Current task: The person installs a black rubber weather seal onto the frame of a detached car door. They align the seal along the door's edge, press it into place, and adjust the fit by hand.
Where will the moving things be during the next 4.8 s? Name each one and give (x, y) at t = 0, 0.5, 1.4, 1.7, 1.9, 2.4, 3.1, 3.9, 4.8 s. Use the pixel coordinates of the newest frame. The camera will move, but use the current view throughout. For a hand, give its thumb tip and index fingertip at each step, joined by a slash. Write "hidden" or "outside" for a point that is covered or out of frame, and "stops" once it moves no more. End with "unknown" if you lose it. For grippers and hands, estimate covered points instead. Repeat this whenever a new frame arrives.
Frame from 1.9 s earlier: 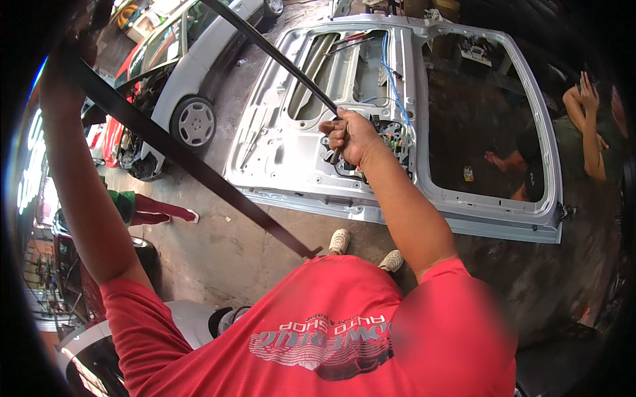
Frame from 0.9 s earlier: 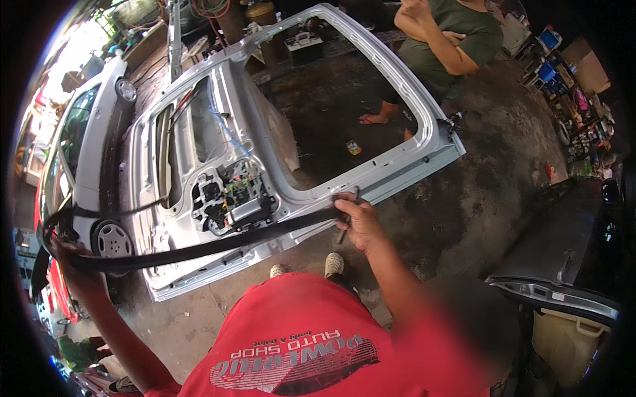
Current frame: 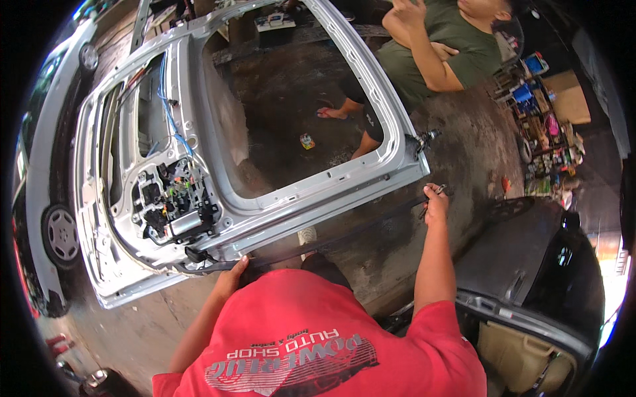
black rubber weather seal: (221, 266) (253, 263) (251, 270) (253, 269) (254, 269) (253, 263) (249, 257) (246, 263) (225, 266)
small metal hand tool: (428, 203) (428, 180) (423, 186) (420, 197) (418, 203) (410, 205) (404, 207) (422, 196) hidden
left hand: (241, 257)/(251, 267) (269, 251)/(277, 253) (271, 259)/(278, 261) (271, 258)/(279, 262) (273, 258)/(279, 261) (273, 255)/(273, 257) (267, 250)/(267, 257) (263, 254)/(265, 260) (237, 260)/(235, 258)
right hand: (426, 187)/(428, 185) (419, 176)/(419, 175) (416, 174)/(424, 177) (416, 178)/(419, 179) (416, 184)/(418, 183) (413, 185)/(414, 186) (410, 183)/(410, 187) (413, 192)/(418, 188) (260, 251)/(244, 235)

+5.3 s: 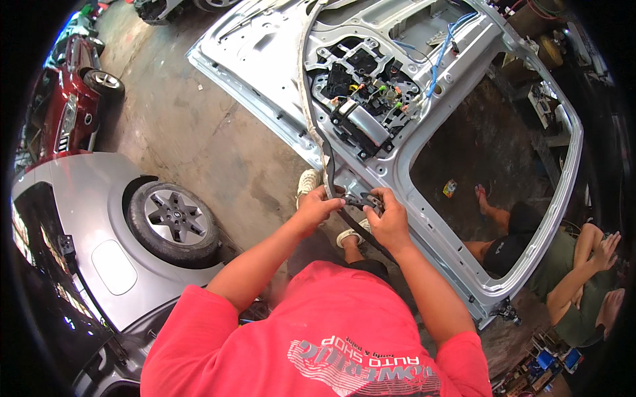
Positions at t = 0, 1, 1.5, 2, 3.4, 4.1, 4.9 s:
black rubber weather seal: (332, 192) (332, 181) (345, 205) (344, 203) (351, 203) (435, 282) (443, 293)
small metal hand tool: hidden (365, 227) (365, 238) (415, 315) (420, 312) (428, 307) (443, 309)
left hand: (342, 203)/(341, 197) (338, 188)/(338, 191) (337, 191)/(335, 203) (355, 218)/(346, 219) (373, 255)/(366, 247) (428, 285)/(466, 263) (433, 293)/(472, 272)
right hand: (368, 209)/(375, 195) (333, 245)/(326, 237) (344, 261)/(339, 250) (426, 300)/(426, 299) (433, 296)/(426, 299) (438, 289)/(432, 292) (449, 302)/(441, 301)

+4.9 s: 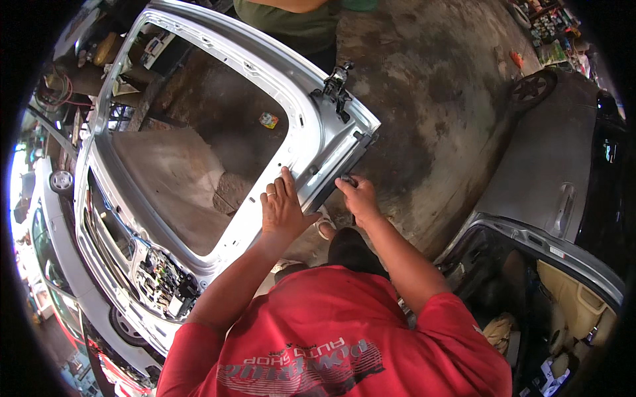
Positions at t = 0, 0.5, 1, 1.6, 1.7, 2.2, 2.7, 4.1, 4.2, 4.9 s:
black rubber weather seal: (323, 195) (324, 182) (309, 183) (294, 215) (295, 216) (317, 239) (332, 239) (369, 244) (370, 246) (367, 239)
small metal hand tool: (351, 187) (359, 165) (348, 162) (335, 173) (336, 173) (364, 191) (382, 188) (397, 188) (400, 190) (391, 186)
left hand: (317, 217)/(282, 170) (315, 211)/(279, 165) (311, 201)/(278, 167) (306, 202)/(276, 167) (302, 196)/(270, 162) (312, 173)/(283, 158) (316, 172)/(290, 160) stops
right hand: (338, 181)/(340, 189) (348, 160)/(350, 160) (339, 155)/(338, 155) (332, 171)/(328, 166) (337, 172)/(330, 168) (362, 170)/(362, 169) (375, 171)/(377, 173) (397, 173)/(389, 183) (399, 176)/(391, 183) (389, 170)/(387, 179)

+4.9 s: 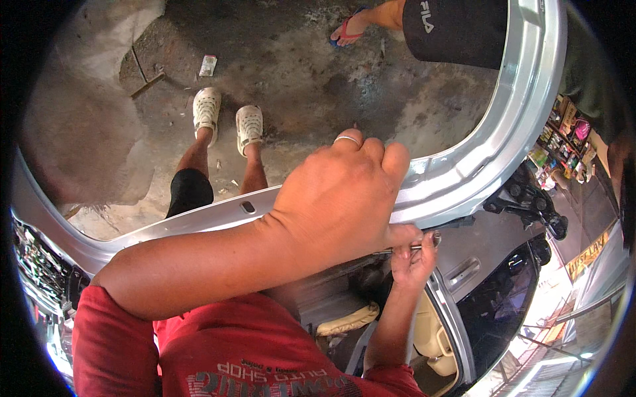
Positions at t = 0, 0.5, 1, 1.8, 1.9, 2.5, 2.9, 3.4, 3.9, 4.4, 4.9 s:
black rubber weather seal: (348, 262) (328, 246) (227, 261) (190, 262) (185, 265) (136, 305) (136, 320) stops
small metal hand tool: (419, 245) (417, 243) (378, 247) (317, 262) (313, 263) (302, 349) outside (44, 297) stops
left hand: (401, 228)/(378, 172) (400, 225)/(373, 165) (391, 221)/(356, 161) (391, 215)/(346, 145) (391, 216)/(346, 144) (226, 330)/(190, 293) (167, 367)/(166, 348) (43, 266)/(47, 266) (50, 277)/(45, 269) (47, 273)/(44, 274) (68, 301)/(63, 304)
right hand: (432, 231)/(422, 236) (425, 223)/(415, 238) (360, 227)/(351, 239) (285, 239)/(286, 255) (284, 239)/(285, 256) (284, 302)/(264, 285) (151, 367)/(138, 355) (168, 324)/(157, 307) (189, 318)/(181, 302) (186, 316)/(180, 298) (221, 278)/(173, 256)

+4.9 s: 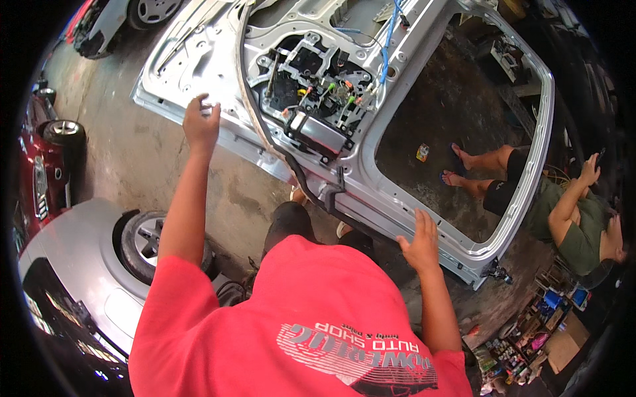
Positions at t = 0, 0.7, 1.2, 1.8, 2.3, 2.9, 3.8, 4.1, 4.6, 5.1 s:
black rubber weather seal: (328, 204) (320, 203) (327, 211) (325, 207) (325, 207) (324, 206) (315, 209) (314, 209) (314, 203) (306, 203)
left hand: (217, 105)/(206, 95) (320, 198)/(305, 190) (333, 208)/(327, 201) (356, 211)/(352, 205) (389, 227)/(388, 222) (354, 203)/(354, 198) (320, 197)/(306, 192) (317, 201)/(304, 195) (317, 199)/(300, 193) (309, 199)/(293, 191)
right hand: (401, 238)/(418, 211) (388, 243)/(404, 207) (387, 241)/(404, 207) (391, 241)/(404, 208) (398, 247)/(409, 210) (404, 248)/(420, 216) stops

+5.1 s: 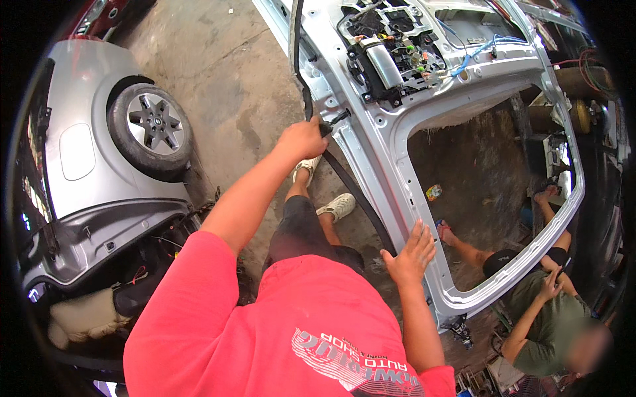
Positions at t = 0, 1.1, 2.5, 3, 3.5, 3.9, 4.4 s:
black rubber weather seal: (323, 131) (338, 120) (330, 131) (334, 130) stops
left hand: (324, 139)/(312, 126) (342, 127)/(331, 115) (329, 129)/(322, 125) (330, 123)/(317, 126) (335, 121)/(336, 125) (342, 119)/(336, 120) (346, 118)/(343, 122)

